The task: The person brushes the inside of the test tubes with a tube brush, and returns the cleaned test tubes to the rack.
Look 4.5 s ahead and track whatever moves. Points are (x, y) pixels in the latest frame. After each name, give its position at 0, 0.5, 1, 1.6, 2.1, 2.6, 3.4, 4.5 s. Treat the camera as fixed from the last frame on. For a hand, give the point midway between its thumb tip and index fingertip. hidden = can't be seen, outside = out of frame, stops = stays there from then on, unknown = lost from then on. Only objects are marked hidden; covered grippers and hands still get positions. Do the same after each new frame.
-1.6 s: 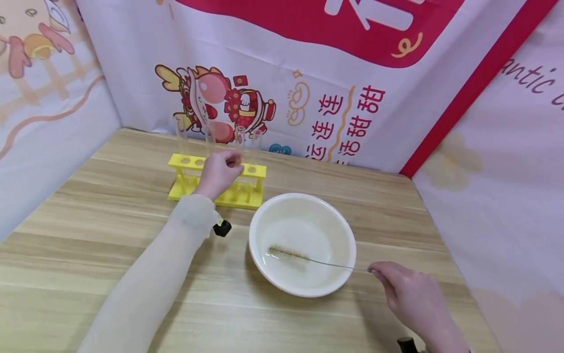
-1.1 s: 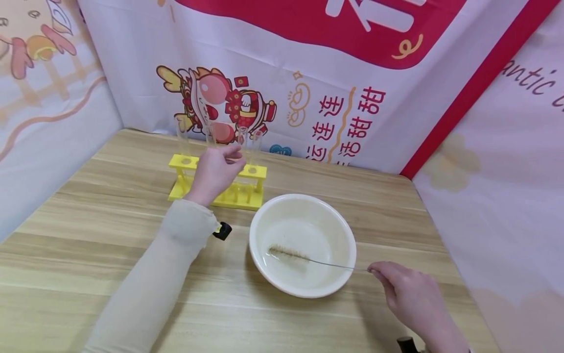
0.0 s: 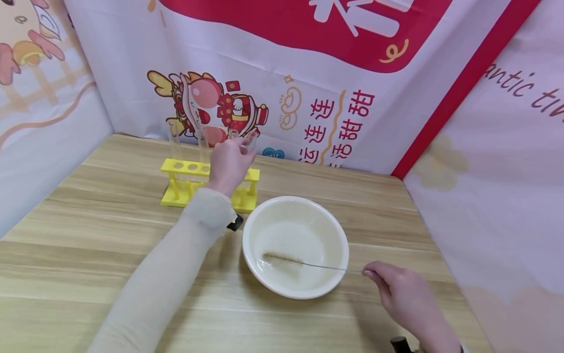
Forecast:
clear glass test tube: (247, 165) (244, 162) (230, 196) (225, 205) (227, 206) (234, 208) (240, 207) (248, 212)
wire-handled tube brush: (318, 266) (339, 247) (352, 234) (341, 244) (338, 246) (338, 247) (328, 249) (313, 242)
left hand: (251, 146) (270, 143) (260, 208) (254, 218) (254, 222) (258, 222) (264, 219) (274, 225)
right hand: (358, 272) (385, 265) (403, 259) (396, 263) (393, 262) (396, 263) (380, 264) (365, 256)

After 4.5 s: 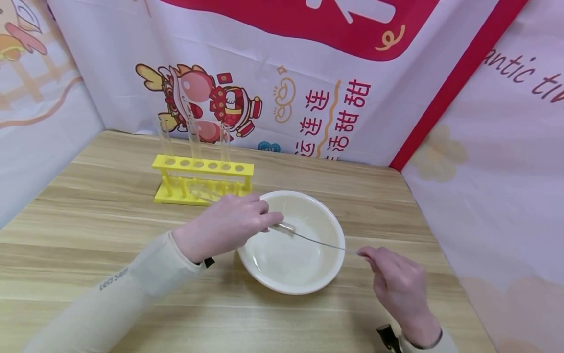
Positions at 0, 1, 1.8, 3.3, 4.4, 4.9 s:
clear glass test tube: (241, 209) (258, 222) (256, 223) (247, 210) (234, 208) (234, 209)
wire-handled tube brush: (307, 238) (270, 230) (269, 229) (287, 225) (303, 233) (306, 234)
left hand: (267, 221) (285, 235) (270, 232) (261, 221) (248, 217) (247, 217)
right hand: (359, 252) (318, 246) (320, 242) (336, 247) (353, 254) (357, 255)

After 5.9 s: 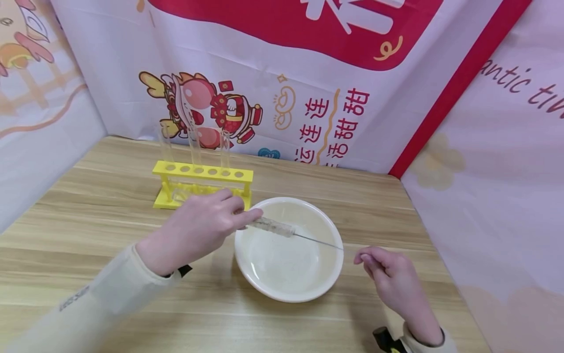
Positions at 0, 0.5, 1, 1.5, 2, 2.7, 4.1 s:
clear glass test tube: (234, 213) (231, 214) (227, 214) (222, 212) (256, 235) (254, 230) (254, 217)
wire-handled tube brush: (308, 238) (304, 236) (301, 236) (298, 235) (269, 240) (265, 236) (269, 226)
left hand: (247, 218) (245, 219) (242, 218) (240, 217) (269, 237) (268, 237) (267, 222)
right hand: (354, 259) (354, 255) (351, 253) (347, 253) (321, 256) (327, 245) (319, 259)

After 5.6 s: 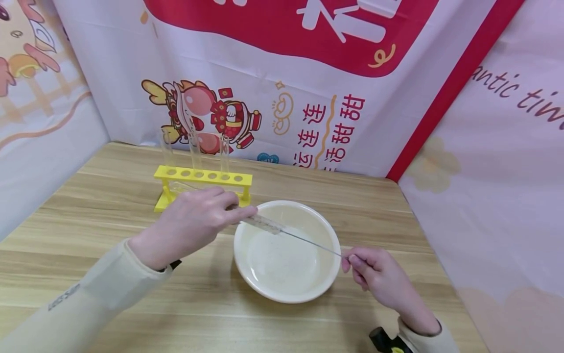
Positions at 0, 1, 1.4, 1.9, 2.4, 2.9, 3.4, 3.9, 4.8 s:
clear glass test tube: (225, 208) (223, 209) (223, 209) (218, 215) (220, 220) (233, 224) (243, 223) (247, 224) (240, 217)
wire-handled tube brush: (293, 235) (298, 239) (298, 241) (296, 242) (297, 244) (285, 242) (265, 231) (258, 229) (278, 232)
left hand: (241, 213) (238, 212) (238, 214) (235, 225) (236, 228) (247, 231) (259, 230) (262, 230) (252, 222)
right hand: (341, 262) (349, 265) (350, 267) (350, 262) (355, 259) (344, 257) (323, 252) (313, 248) (327, 258)

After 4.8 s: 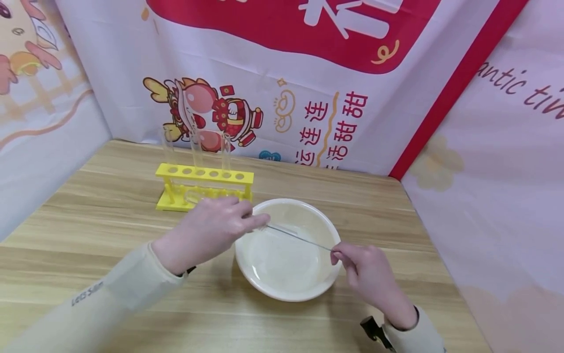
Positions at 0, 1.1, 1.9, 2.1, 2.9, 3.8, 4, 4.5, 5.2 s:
clear glass test tube: (241, 216) (226, 210) (224, 211) (223, 210) (214, 207) (210, 182) (213, 175) (238, 143) (240, 156)
wire-handled tube brush: (279, 230) (289, 232) (298, 237) (303, 240) (317, 244) (332, 255) stops
left hand: (253, 221) (243, 221) (237, 222) (237, 223) (237, 223) (234, 184) (237, 163) (242, 137) (241, 145)
right hand: (329, 257) (339, 256) (347, 260) (350, 261) (364, 263) (378, 269) (377, 270) stops

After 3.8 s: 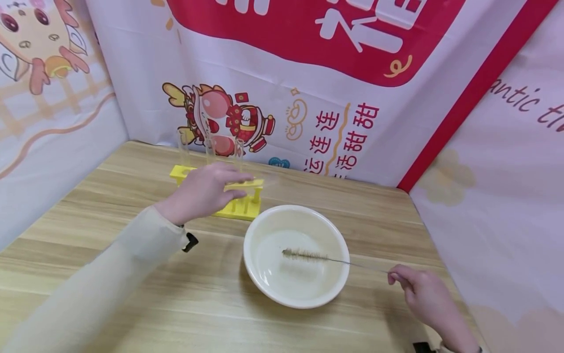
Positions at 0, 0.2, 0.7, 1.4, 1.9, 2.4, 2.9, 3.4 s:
clear glass test tube: (225, 184) (228, 178) (254, 148) (253, 161) (250, 175) stops
wire-handled tube brush: (340, 262) (339, 262) (339, 262) (337, 262) (333, 262) (332, 261) (323, 258) (312, 256)
left hand: (247, 188) (251, 168) (257, 143) (255, 150) (255, 157) (252, 160) (251, 162) (241, 170)
right hand: (386, 279) (385, 279) (384, 280) (381, 280) (378, 280) (376, 279) (364, 272) (350, 269)

